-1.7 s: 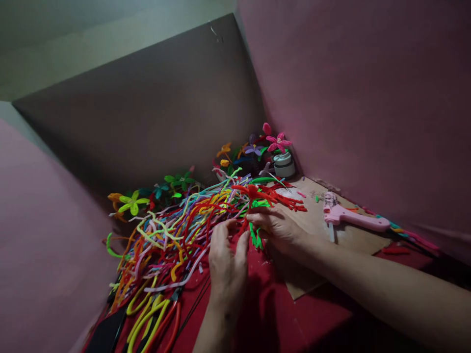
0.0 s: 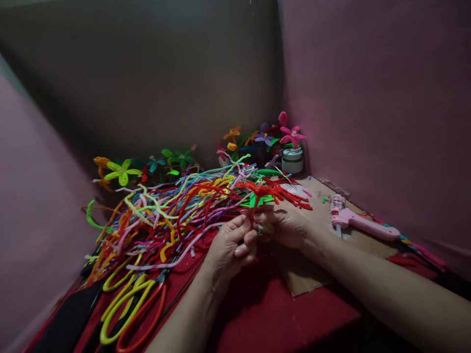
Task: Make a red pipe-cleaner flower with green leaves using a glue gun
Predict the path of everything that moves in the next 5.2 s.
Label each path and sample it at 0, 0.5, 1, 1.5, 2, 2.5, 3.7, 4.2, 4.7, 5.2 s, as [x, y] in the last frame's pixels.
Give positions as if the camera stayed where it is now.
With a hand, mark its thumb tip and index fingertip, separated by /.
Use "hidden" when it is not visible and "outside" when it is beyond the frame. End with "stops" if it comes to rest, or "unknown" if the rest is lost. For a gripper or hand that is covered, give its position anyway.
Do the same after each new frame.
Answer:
red pipe-cleaner flower: [258, 193] [265, 186] [265, 189] [269, 186] [273, 182] [273, 185] [269, 188] [269, 188] [264, 190] [259, 193]
left hand: [252, 219]/[256, 221] [234, 209]/[241, 212] [236, 212]/[236, 209] [240, 242]/[242, 244] [252, 246]/[252, 252] [244, 245]/[245, 248] [248, 221]/[246, 213] [237, 214]/[241, 213] [241, 215]/[244, 214] [250, 220]/[247, 216]
right hand: [257, 221]/[250, 214] [261, 208]/[256, 207] [261, 211]/[254, 208] [268, 206]/[263, 204] [270, 203]/[263, 199] [269, 206]/[264, 203] [265, 210]/[258, 208] [264, 212]/[257, 208] [260, 214]/[256, 210] [256, 216]/[252, 210]

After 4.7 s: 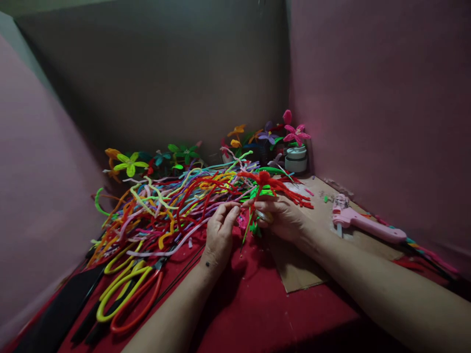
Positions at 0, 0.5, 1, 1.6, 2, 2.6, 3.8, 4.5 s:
red pipe-cleaner flower: [262, 182] [257, 186] [254, 190] [254, 192] [251, 189] stops
left hand: [238, 207]/[241, 207] [247, 212]/[244, 209] [247, 222]/[248, 208] [243, 219]/[247, 220] [244, 216]/[246, 217] [250, 213]/[248, 220] stops
right hand: [256, 206]/[253, 203] [253, 208]/[249, 203] [248, 213]/[250, 211] [245, 214]/[247, 211] [242, 213]/[241, 212] [251, 208]/[247, 208] [245, 213]/[247, 212] [250, 212]/[243, 206]

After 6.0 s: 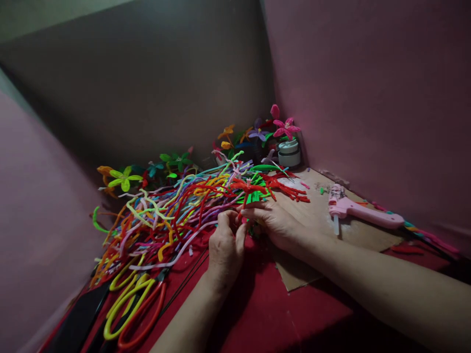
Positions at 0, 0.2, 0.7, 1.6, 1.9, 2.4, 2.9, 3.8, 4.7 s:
left hand: [244, 223]/[239, 217] [241, 224]/[242, 217] [242, 217]/[241, 218] [241, 222]/[245, 218] [241, 221]/[245, 218] [223, 215]/[223, 207] [220, 231]/[227, 223] [241, 221]/[228, 206] [242, 216]/[241, 218]
right hand: [243, 213]/[244, 211] [242, 213]/[243, 212] [239, 214]/[237, 211] [243, 220]/[241, 214] [242, 218]/[242, 213] [247, 207]/[250, 204] [248, 207]/[246, 206] [245, 211]/[242, 206] [241, 211]/[240, 210]

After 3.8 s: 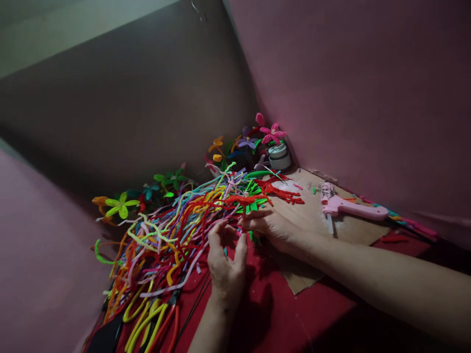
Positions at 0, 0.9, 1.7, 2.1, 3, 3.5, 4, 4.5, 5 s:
left hand: [242, 236]/[228, 223] [243, 230]/[242, 232] [241, 230]/[240, 237] [239, 231]/[240, 237] [241, 234]/[241, 235] [246, 237]/[245, 232] [242, 237]/[243, 231] [241, 238]/[243, 230] [238, 236]/[243, 239]
right hand: [244, 226]/[241, 221] [241, 228]/[240, 226] [241, 231]/[239, 227] [240, 233]/[237, 230] [241, 229]/[237, 229] [242, 230]/[240, 229] [241, 228]/[240, 227] [242, 226]/[242, 227] [237, 233]/[237, 230]

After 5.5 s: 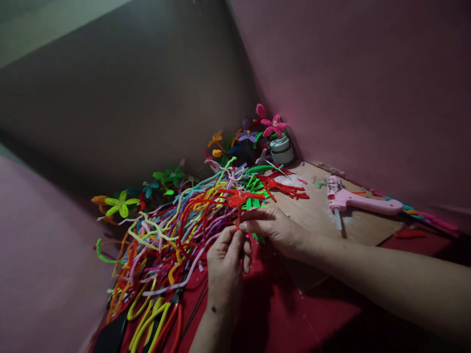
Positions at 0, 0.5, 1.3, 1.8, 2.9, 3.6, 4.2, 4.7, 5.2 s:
red pipe-cleaner flower: [240, 200] [247, 190] [244, 196] [243, 197] [246, 201] [240, 202] [244, 197] [245, 200] [240, 201]
left hand: [243, 230]/[247, 236] [226, 236]/[231, 222] [229, 240]/[237, 232] [233, 238]/[238, 234] [241, 237]/[244, 231] [240, 231]/[242, 237] [226, 224]/[244, 230] [247, 238]/[241, 227] [239, 235]/[242, 236]
right hand: [242, 228]/[241, 225] [246, 219]/[246, 215] [243, 223]/[241, 219] [243, 225]/[242, 222] [240, 227]/[239, 227] [241, 229]/[238, 227] [243, 225]/[242, 227] [242, 225]/[243, 226] [239, 232]/[238, 229]

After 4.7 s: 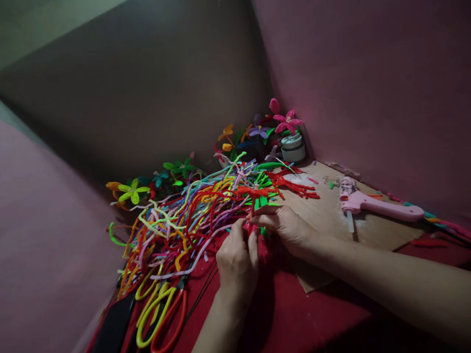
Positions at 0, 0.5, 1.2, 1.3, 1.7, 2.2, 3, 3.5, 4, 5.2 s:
red pipe-cleaner flower: [255, 194] [249, 195] [249, 193] [250, 192] [254, 195] [251, 200] [246, 208] [254, 197] stops
left hand: [254, 232]/[248, 221] [246, 229]/[250, 229] [248, 225]/[246, 233] [247, 226]/[246, 233] [250, 229]/[252, 232] [243, 234]/[248, 228] [246, 233]/[249, 237] [256, 231]/[258, 229] [251, 226]/[254, 229] [255, 229]/[256, 230]
right hand: [251, 219]/[252, 219] [248, 225]/[246, 222] [249, 225]/[247, 221] [251, 226]/[245, 222] [251, 222]/[250, 220] [245, 230]/[245, 224] [248, 237]/[250, 231] [250, 222]/[252, 221] [246, 224]/[246, 223] [252, 223]/[252, 221]

